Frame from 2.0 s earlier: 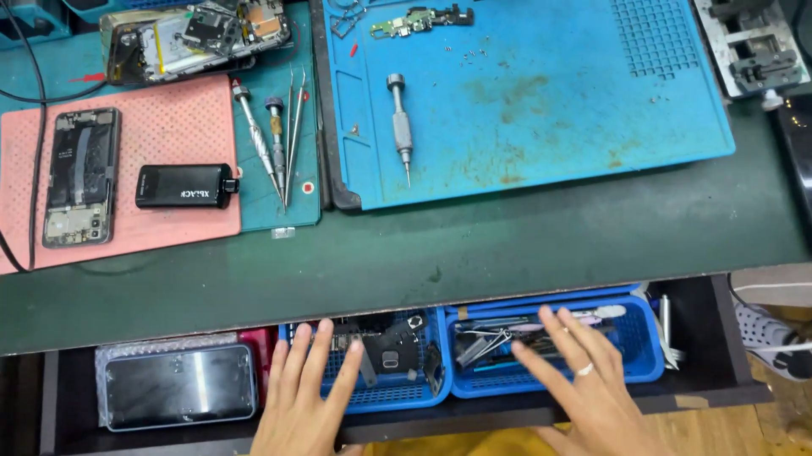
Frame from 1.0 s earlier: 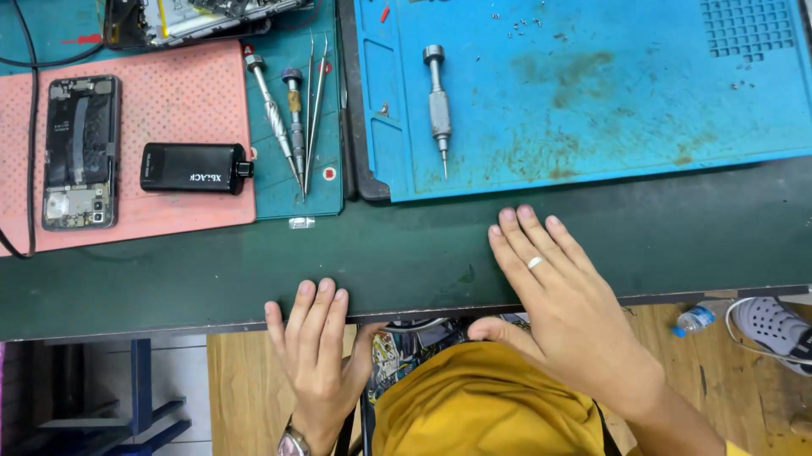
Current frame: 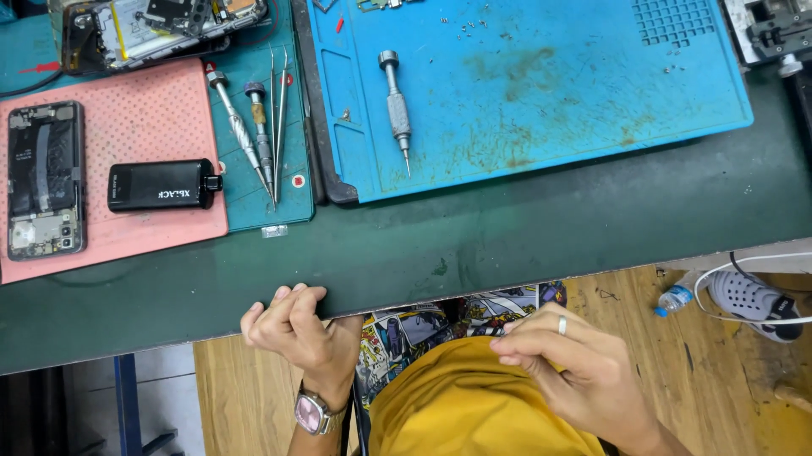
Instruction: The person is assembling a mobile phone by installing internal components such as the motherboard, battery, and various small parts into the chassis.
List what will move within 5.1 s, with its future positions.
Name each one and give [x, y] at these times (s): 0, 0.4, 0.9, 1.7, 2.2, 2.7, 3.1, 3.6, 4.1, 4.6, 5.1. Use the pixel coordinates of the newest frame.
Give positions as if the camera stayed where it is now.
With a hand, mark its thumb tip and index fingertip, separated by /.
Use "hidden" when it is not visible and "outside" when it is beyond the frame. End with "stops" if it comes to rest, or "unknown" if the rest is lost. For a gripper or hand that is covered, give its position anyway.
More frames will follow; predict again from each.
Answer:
left hand: [350, 279]/[320, 293] [345, 294]/[325, 280] [358, 299]/[330, 274] [347, 268]/[332, 253] [348, 265]/[340, 258] [345, 264]/[339, 254] [394, 243]/[366, 219] [455, 245]/[412, 205] [486, 370]/[481, 322] [654, 377]/[618, 364] [501, 280]/[484, 281]
right hand: [507, 354]/[496, 344] [564, 307]/[553, 320] [711, 206]/[715, 188] [684, 178]/[682, 150] [620, 182]/[637, 165] [516, 222]/[529, 179] [486, 230]/[496, 187] [456, 238]/[445, 206] [528, 353]/[533, 324] [614, 326]/[610, 317] [605, 354]/[607, 366]

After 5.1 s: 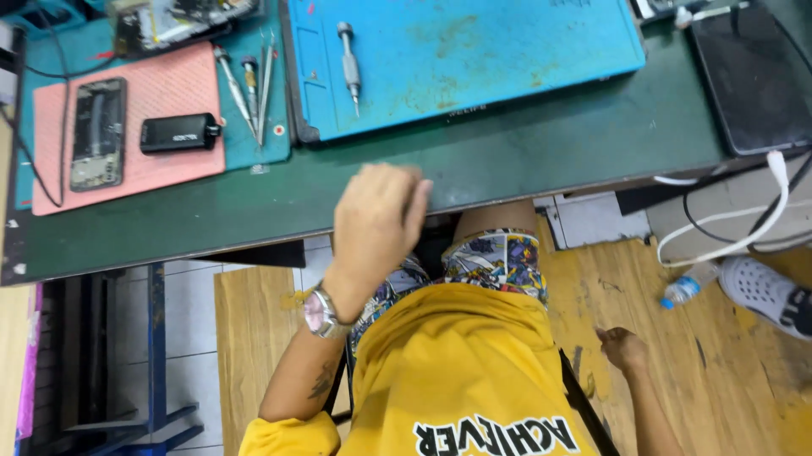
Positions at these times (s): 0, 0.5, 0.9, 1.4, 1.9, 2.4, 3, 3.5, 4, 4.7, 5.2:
grey precision screwdriver: [350, 68] [355, 74] [389, 152] [395, 152] [405, 159] [363, 137] [367, 79] [378, 78] stops
left hand: [427, 184]/[417, 189] [346, 43]/outside [391, 169]/[382, 154] [398, 164]/[387, 160] [398, 172]/[393, 163] [355, 149]/[349, 136] [358, 57]/[338, 53] outside [376, 25]/[364, 14] outside outside
right hand: [599, 333]/[602, 346] [596, 255]/[599, 250] [460, 148]/[460, 132] [451, 143]/[450, 125] [450, 144]/[456, 124] [469, 109]/[471, 109] outside outside [477, 8]/[483, 31] [527, 65]/[520, 77] [528, 66]/[520, 76]

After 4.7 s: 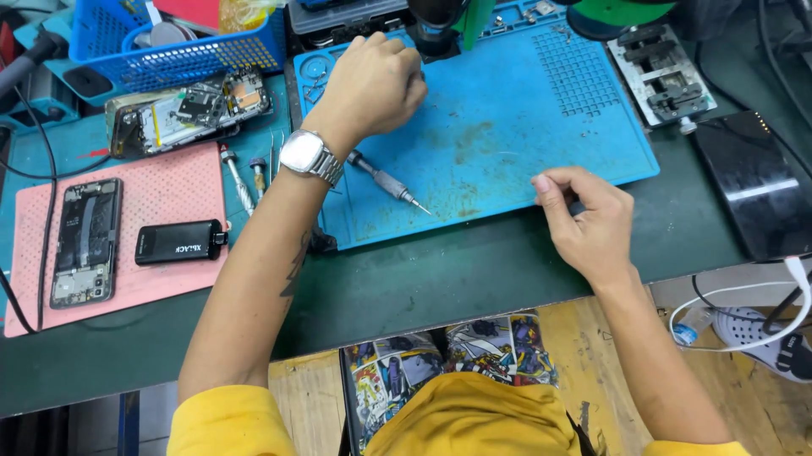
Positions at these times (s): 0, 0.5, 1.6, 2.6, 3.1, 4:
left hand: [418, 73]/[404, 84] [410, 91]/[431, 96] [430, 129]/[439, 98] [361, 154]/[373, 134] [380, 170]/[382, 143] [219, 32]/[201, 59]
right hand: [543, 181]/[534, 188] [544, 182]/[534, 187] [574, 167]/[560, 175] [480, 141]/[483, 147] [387, 163]/[392, 174] [442, 133]/[442, 131]

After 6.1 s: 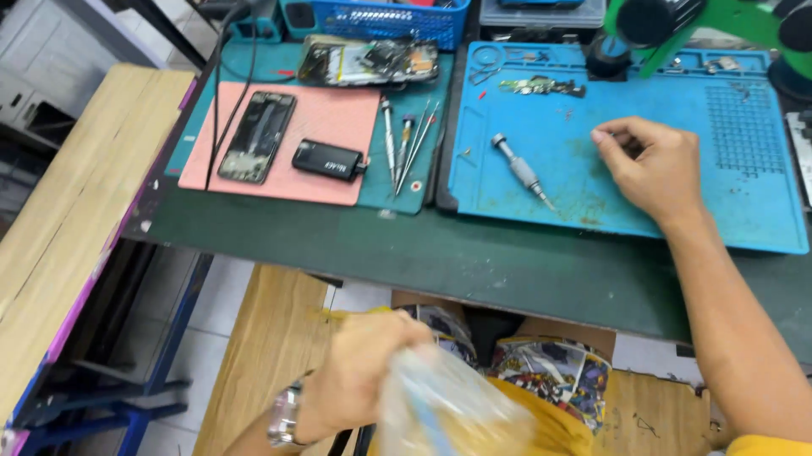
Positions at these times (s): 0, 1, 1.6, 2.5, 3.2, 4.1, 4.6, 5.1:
clear plastic drink bag with straw: [447, 405] [489, 423] [519, 398] [518, 394] [436, 334] outside outside outside
left hand: [421, 354]/[426, 344] [489, 395]/[481, 373] [520, 368]/[514, 349] [520, 367]/[512, 349] [449, 309]/[443, 301] outside unknown
right hand: [600, 135]/[601, 135] [617, 121]/[620, 126] [612, 125]/[613, 127] [564, 250]/[557, 164] [548, 235]/[545, 163] [539, 231]/[545, 160] [546, 233]/[546, 158] [546, 233]/[545, 161]

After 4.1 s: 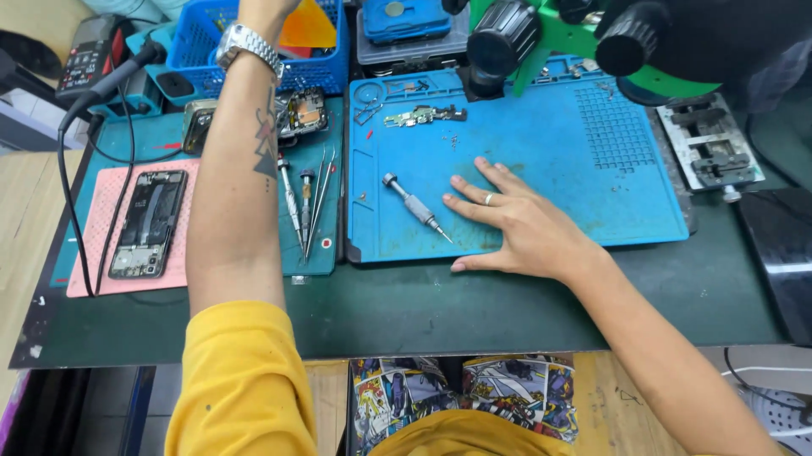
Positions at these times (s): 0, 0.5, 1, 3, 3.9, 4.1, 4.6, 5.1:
clear plastic drink bag with straw: [304, 23] [313, 43] stops
right hand: [453, 271]/[443, 198] [459, 271]/[442, 196] [459, 271]/[442, 200] [571, 252]/[610, 176] [707, 167]/[708, 165] [636, 185]/[639, 173] [632, 169]/[628, 165] [631, 167]/[627, 166]

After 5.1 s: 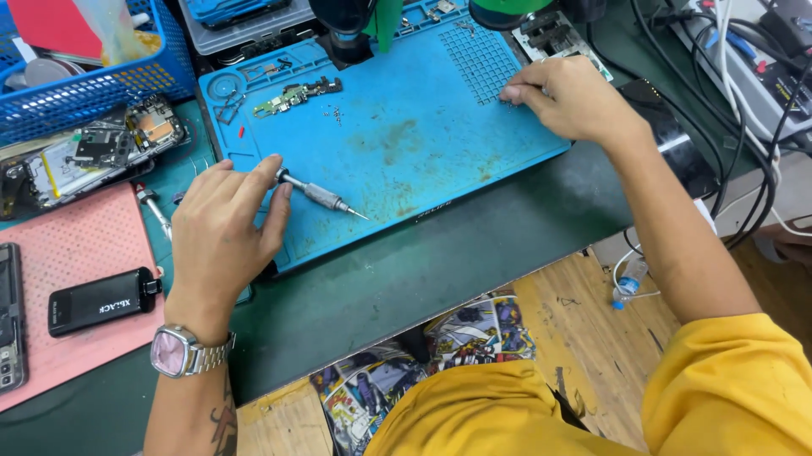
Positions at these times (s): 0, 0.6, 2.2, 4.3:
left hand: [287, 184]/[280, 164] [289, 186]/[283, 164] [275, 184]/[263, 151] [286, 186]/[274, 153]
right hand: [509, 94]/[506, 94] [505, 98]/[507, 95] [505, 61]/[501, 48] [557, 51]/[555, 46]

